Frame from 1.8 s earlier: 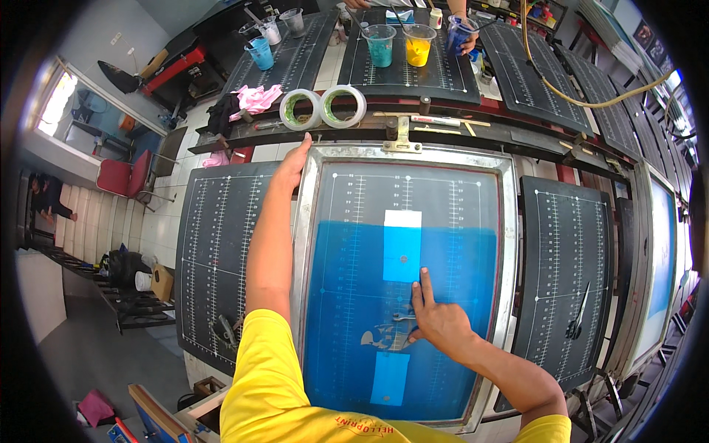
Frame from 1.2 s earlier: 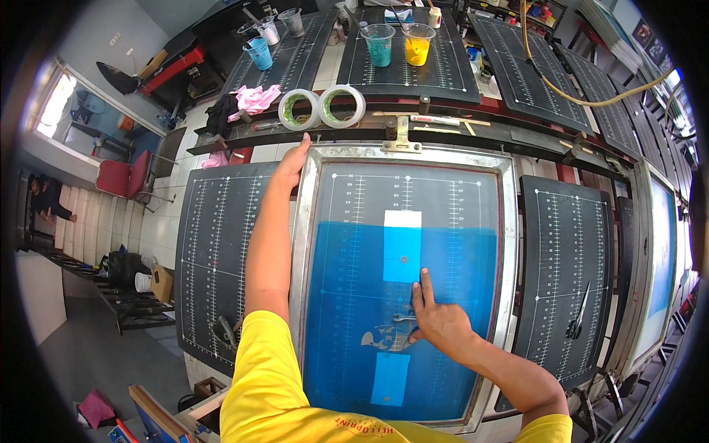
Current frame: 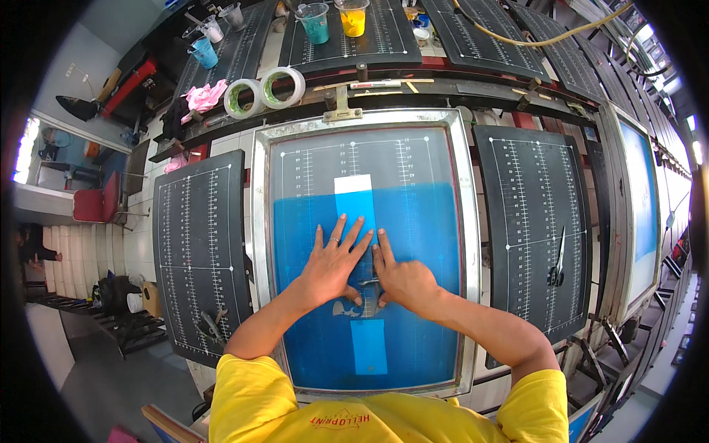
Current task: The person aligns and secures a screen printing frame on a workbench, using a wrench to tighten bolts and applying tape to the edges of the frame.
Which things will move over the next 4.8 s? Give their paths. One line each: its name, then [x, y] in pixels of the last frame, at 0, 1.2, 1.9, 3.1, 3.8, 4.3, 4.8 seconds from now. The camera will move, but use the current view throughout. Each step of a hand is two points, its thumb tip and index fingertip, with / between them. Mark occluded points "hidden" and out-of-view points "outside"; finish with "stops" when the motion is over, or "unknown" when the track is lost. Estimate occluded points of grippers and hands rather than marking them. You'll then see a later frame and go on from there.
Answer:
small silver wrench: [371, 282] [370, 279] [490, 107] [471, 85] [444, 100] [495, 233] [485, 299]
left hand: [355, 301]/[370, 233] [368, 292]/[373, 233] [375, 293]/[376, 234] unknown
right hand: [386, 300]/[381, 249] [385, 302]/[381, 247] [478, 111]/[474, 111] [462, 92]/[462, 103] [437, 103]/[444, 111] [488, 236]/[490, 230] [474, 305]/[483, 291]

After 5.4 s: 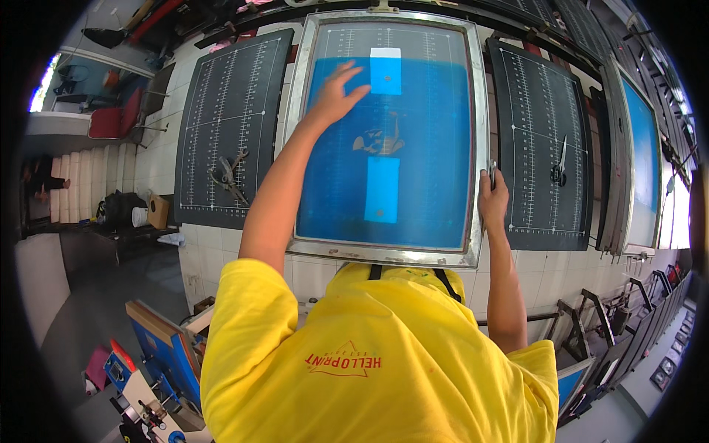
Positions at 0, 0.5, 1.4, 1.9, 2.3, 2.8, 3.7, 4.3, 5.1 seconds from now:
small silver wrench: [493, 177] [495, 173] [498, 170] [499, 168] [498, 162] [493, 149] stops
left hand: [367, 89]/[359, 67] [288, 148]/[281, 132] [287, 142]/[286, 128] [283, 155]/[288, 160] [282, 152]/[289, 163] [282, 139]/[288, 148] [284, 139]/[288, 146] [281, 139]/[290, 149] [281, 138]/[290, 152]
right hand: [484, 172]/[492, 168] [489, 173]/[495, 169] [492, 167]/[492, 170] [496, 170]/[496, 170] [491, 164]/[486, 171] [489, 150]/[483, 159] stops

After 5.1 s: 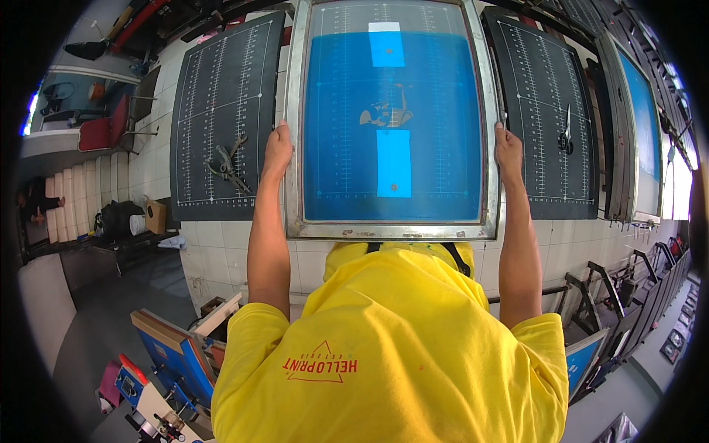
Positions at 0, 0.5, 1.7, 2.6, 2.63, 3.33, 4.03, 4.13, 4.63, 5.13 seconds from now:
small silver wrench: [504, 121] [503, 120] [502, 124] [506, 126] [505, 126] [501, 131] [507, 128] [505, 112] [506, 57] [501, 45]
left hand: [281, 120]/[291, 135] [280, 121]/[288, 131] [281, 123]/[291, 138] [286, 121]/[292, 129] [286, 122]/[291, 128] [384, 97]/[377, 70] unknown
right hand: [498, 122]/[497, 145] [497, 123]/[497, 146] [498, 127]/[498, 148] [501, 126]/[500, 144] [501, 126]/[500, 144] [498, 133]/[497, 142] [500, 126]/[499, 138] [499, 111]/[499, 124] [497, 58]/[491, 67] [497, 47]/[489, 52]

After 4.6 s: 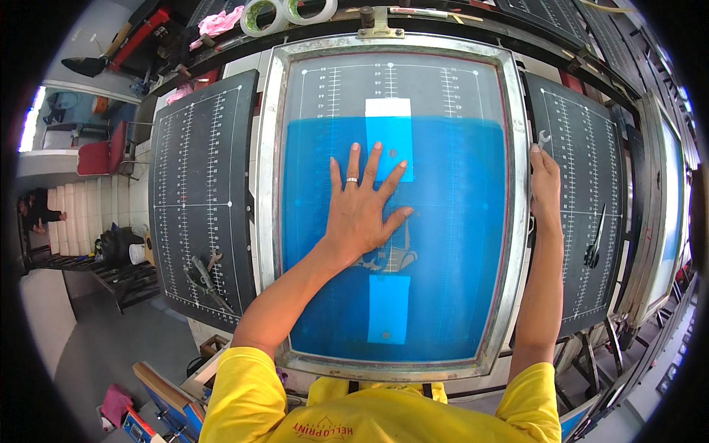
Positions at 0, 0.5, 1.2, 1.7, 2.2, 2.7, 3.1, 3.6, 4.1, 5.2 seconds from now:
small silver wrench: [543, 143] [540, 126] [536, 121] [536, 121] [535, 121] [535, 122] [536, 122] [535, 127] [543, 133] [549, 238]
right hand: [533, 146]/[522, 153] [535, 131]/[522, 133] [532, 128]/[523, 132] [533, 128]/[524, 130] [533, 129]/[524, 131] [533, 130]/[524, 133] [534, 129]/[524, 133] [533, 127]/[524, 134] [542, 142]/[537, 144] [543, 243]/[544, 239]

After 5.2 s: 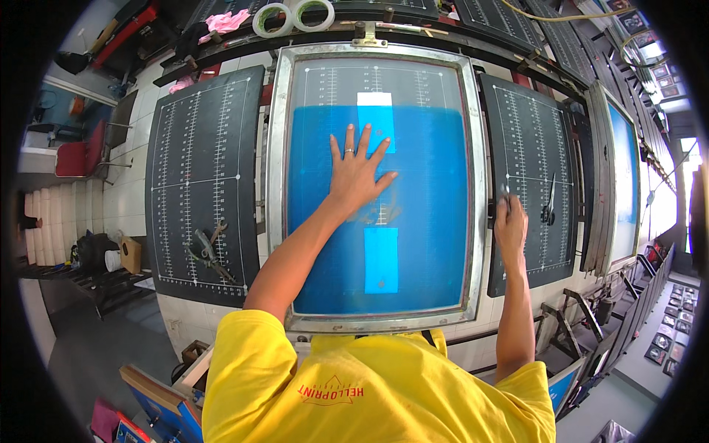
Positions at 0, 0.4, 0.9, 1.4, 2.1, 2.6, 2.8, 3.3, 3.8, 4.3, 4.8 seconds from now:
metal screen printing frame with blue mesh: [378, 188] [381, 185] [378, 182] [377, 178] [376, 192] [378, 177] [377, 191] [379, 179] [381, 194] [379, 175] [378, 173]
small silver wrench: [507, 197] [492, 112] [488, 94] [481, 83] [483, 78] [484, 75] [483, 75] [485, 76] [485, 77] [486, 76] [476, 51]
right hand: [503, 201]/[504, 200] [486, 113]/[491, 121] [487, 95]/[484, 103] [479, 84]/[472, 92] [482, 80]/[475, 87] [481, 78]/[472, 87] [480, 78]/[473, 88] [482, 80]/[476, 92] [482, 80]/[478, 94] [487, 78]/[485, 84] [464, 52]/[466, 63]

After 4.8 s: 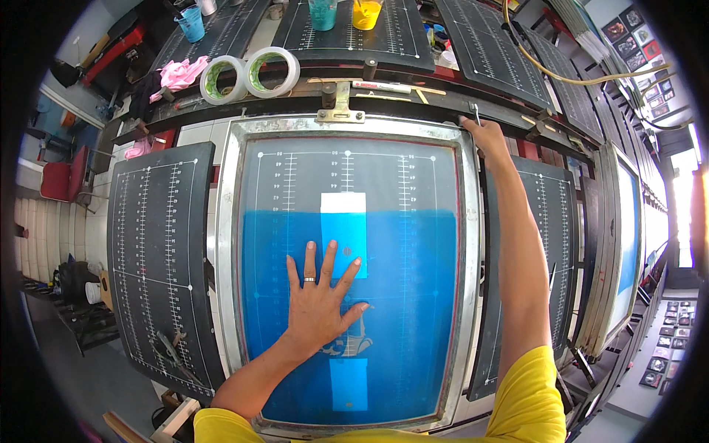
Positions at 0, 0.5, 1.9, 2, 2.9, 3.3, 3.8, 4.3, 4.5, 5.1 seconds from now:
small silver wrench: [477, 115] [475, 111] [471, 111] [471, 110] [425, 103] [304, 107] [261, 101] [259, 104] [255, 108] [249, 116]
left hand: [365, 306]/[357, 262] [366, 306]/[356, 262] [366, 307]/[357, 263] [366, 307]/[357, 263] [370, 304]/[362, 262] [373, 304]/[365, 261] [377, 304]/[367, 261] stops
right hand: [462, 117]/[463, 130] [459, 116]/[458, 126] [457, 121]/[458, 126] [456, 120]/[457, 125] [423, 110]/[429, 108] [304, 115]/[308, 111] [271, 109]/[262, 104] [266, 112]/[260, 106] [266, 108]/[256, 104] [257, 105]/[255, 105]

